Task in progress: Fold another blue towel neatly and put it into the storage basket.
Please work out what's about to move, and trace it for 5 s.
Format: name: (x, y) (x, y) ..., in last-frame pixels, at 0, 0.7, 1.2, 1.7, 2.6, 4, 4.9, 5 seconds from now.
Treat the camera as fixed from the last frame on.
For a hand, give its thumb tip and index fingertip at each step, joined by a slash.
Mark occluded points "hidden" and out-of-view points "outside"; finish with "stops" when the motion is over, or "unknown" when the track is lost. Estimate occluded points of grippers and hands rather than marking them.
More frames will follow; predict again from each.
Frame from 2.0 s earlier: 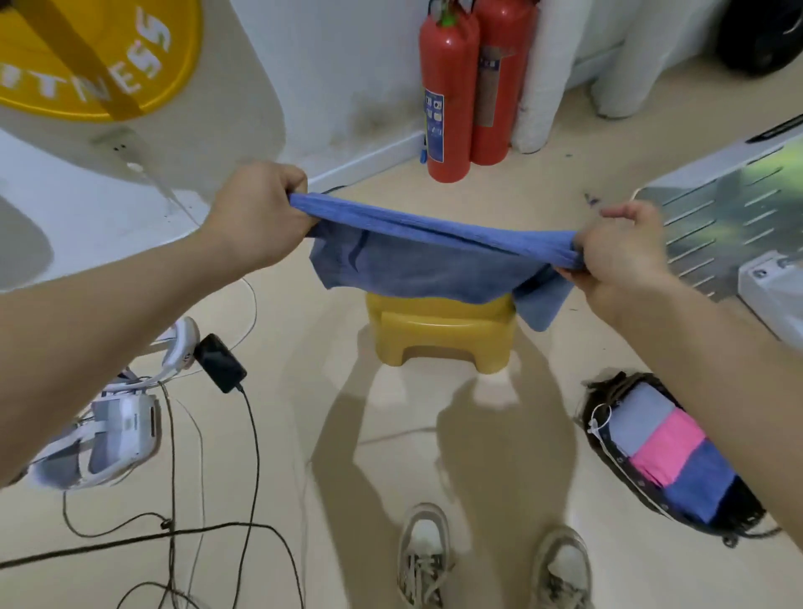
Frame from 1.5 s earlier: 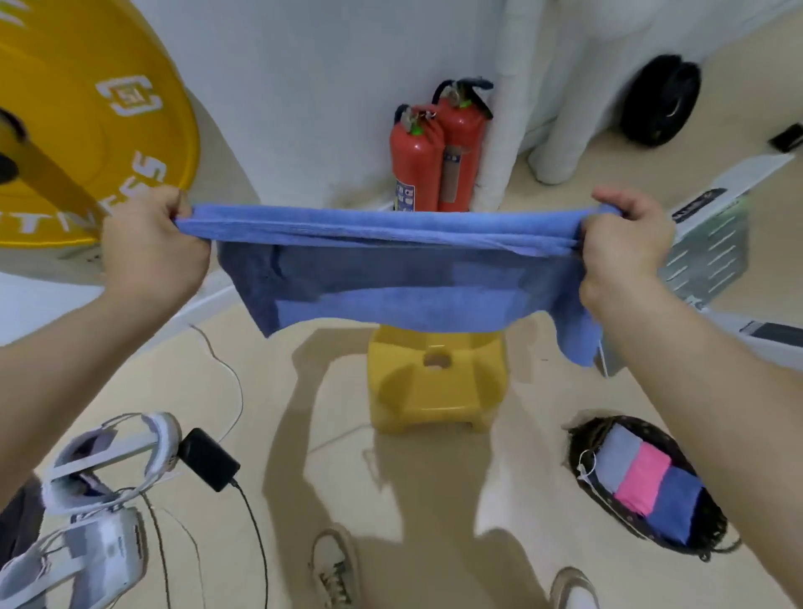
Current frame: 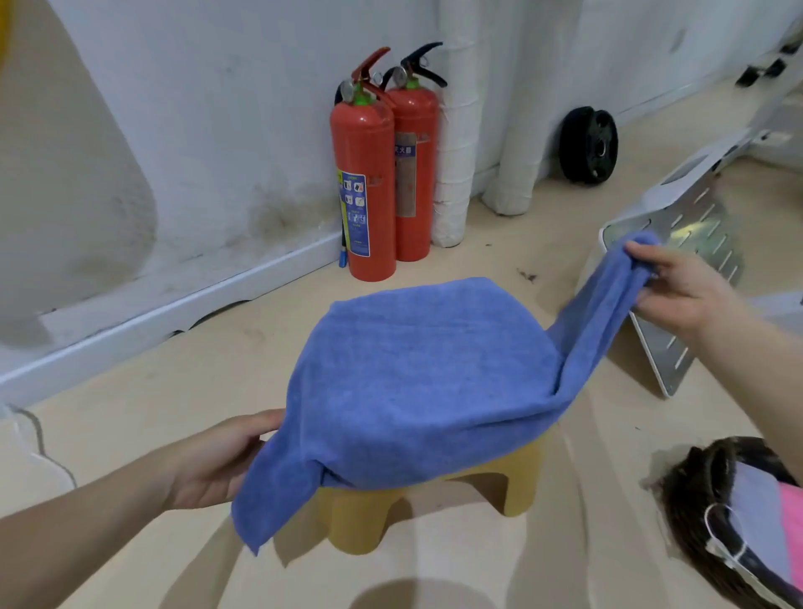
blue Yoga Fitness towel: (427, 377) (367, 402) (409, 400) (399, 402) (380, 412) (316, 207) (411, 417) (410, 422)
left hand: (309, 431)/(325, 437) (223, 466)/(252, 407) (329, 395)/(364, 334) (368, 321)/(378, 318) (357, 304)/(365, 295) (86, 74)/(72, 68) (290, 295)/(292, 297) (287, 292)/(288, 296)
right hand: (617, 248)/(611, 256) (398, 386)/(416, 372) (378, 300)/(403, 337) (376, 319)/(365, 347) (364, 316)/(328, 311) (539, 161)/(544, 145) (500, 312)/(504, 298) (508, 307)/(510, 291)

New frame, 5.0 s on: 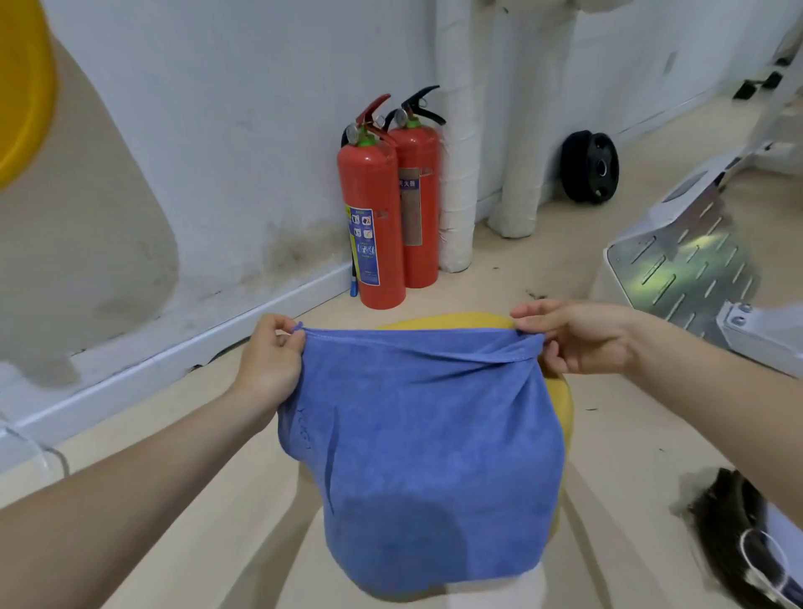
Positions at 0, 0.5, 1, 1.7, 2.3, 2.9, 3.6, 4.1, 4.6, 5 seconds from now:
blue Yoga Fitness towel: (424, 450) (423, 438) (416, 439) (495, 338) (451, 414) (448, 419) (423, 166) (440, 386) (453, 382) (438, 398)
left hand: (301, 325)/(302, 329) (281, 307)/(285, 312) (265, 304)/(269, 310) (215, 196)/(221, 189) (317, 289)/(319, 292) (345, 310)/(335, 300) (262, 160)/(272, 118) (295, 459)/(337, 457) (408, 366)/(430, 374) (426, 352)/(432, 336)
right hand: (515, 331)/(516, 315) (535, 318)/(527, 295) (519, 345)/(523, 343) (691, 214)/(675, 164) (562, 291)/(541, 280) (504, 307)/(509, 311) (592, 122)/(594, 106) (594, 392)/(578, 405) (481, 351)/(472, 315) (436, 359)/(444, 336)

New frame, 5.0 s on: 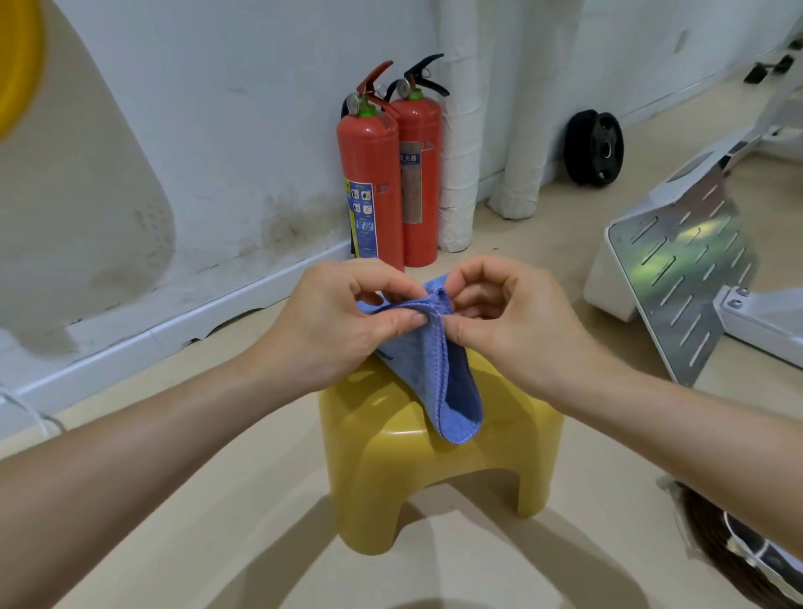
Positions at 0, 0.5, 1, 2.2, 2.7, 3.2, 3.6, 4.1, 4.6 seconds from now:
blue Yoga Fitness towel: (437, 362) (441, 352) (447, 207) (459, 314) (439, 340) (436, 341) (451, 333) (446, 336) (458, 338)
left hand: (426, 316)/(432, 300) (436, 293)/(436, 281) (434, 139)/(363, 66) (377, 347)/(386, 346) (343, 301)/(321, 286) (329, 323)/(311, 284) (331, 350)/(321, 321) (307, 330)/(328, 326) (351, 327)/(341, 334)
right hand: (436, 324)/(444, 300) (435, 295)/(431, 280) (434, 47)/(418, 57) (557, 144)/(572, 170) (544, 280)/(547, 290) (527, 278)/(543, 297) (527, 279)/(523, 289) (570, 325)/(546, 343) (552, 311)/(557, 325)

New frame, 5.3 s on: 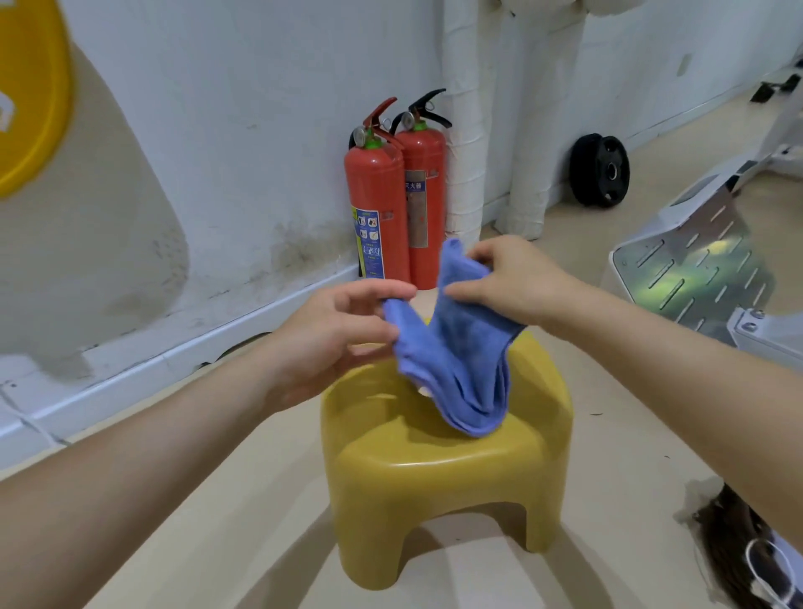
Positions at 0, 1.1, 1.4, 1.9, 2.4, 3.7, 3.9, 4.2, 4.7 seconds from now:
blue Yoga Fitness towel: (462, 352) (432, 389) (417, 375) (415, 301) (433, 398) (431, 373) (426, 374) (417, 368) (404, 372)
left hand: (399, 346)/(414, 301) (410, 343)/(408, 329) (407, 326)/(418, 303) (342, 265)/(362, 254) (379, 475)/(402, 436) (392, 342)/(393, 338) (393, 347)/(400, 332) (392, 344)/(405, 336) (374, 399)/(401, 345)
right hand: (456, 286)/(480, 288) (397, 318)/(411, 347) (414, 344)/(420, 329) (448, 277)/(454, 269) (489, 437)/(481, 438) (459, 345)/(468, 349) (462, 346)/(468, 324) (418, 415)/(419, 369) (434, 389)/(411, 343)

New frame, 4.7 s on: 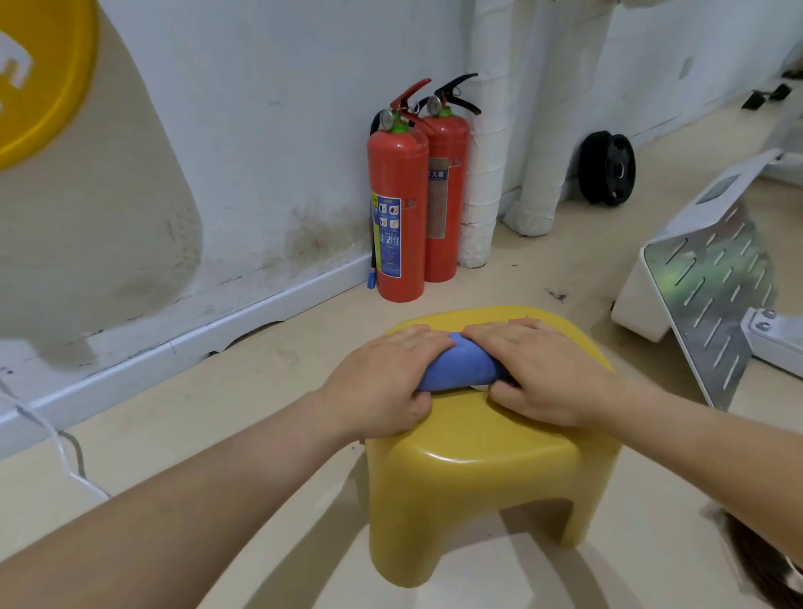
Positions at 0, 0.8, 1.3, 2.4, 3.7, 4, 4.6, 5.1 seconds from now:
blue Yoga Fitness towel: (458, 364) (553, 369) outside outside outside outside outside outside
left hand: (429, 392)/(454, 335) (518, 272)/(503, 308) outside outside outside outside outside outside
right hand: (491, 382)/(461, 335) (553, 366)/(525, 353) outside outside outside outside outside outside

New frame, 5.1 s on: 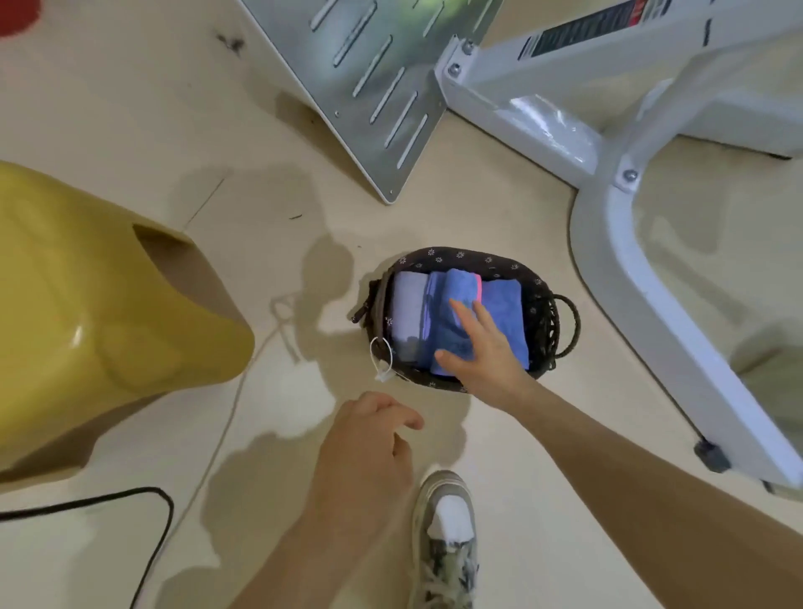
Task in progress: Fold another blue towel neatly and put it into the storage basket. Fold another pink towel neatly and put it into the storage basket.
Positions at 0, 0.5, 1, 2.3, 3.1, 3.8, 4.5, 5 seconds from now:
right hand: (436, 352)/(451, 298) outside/(746, 437) unknown

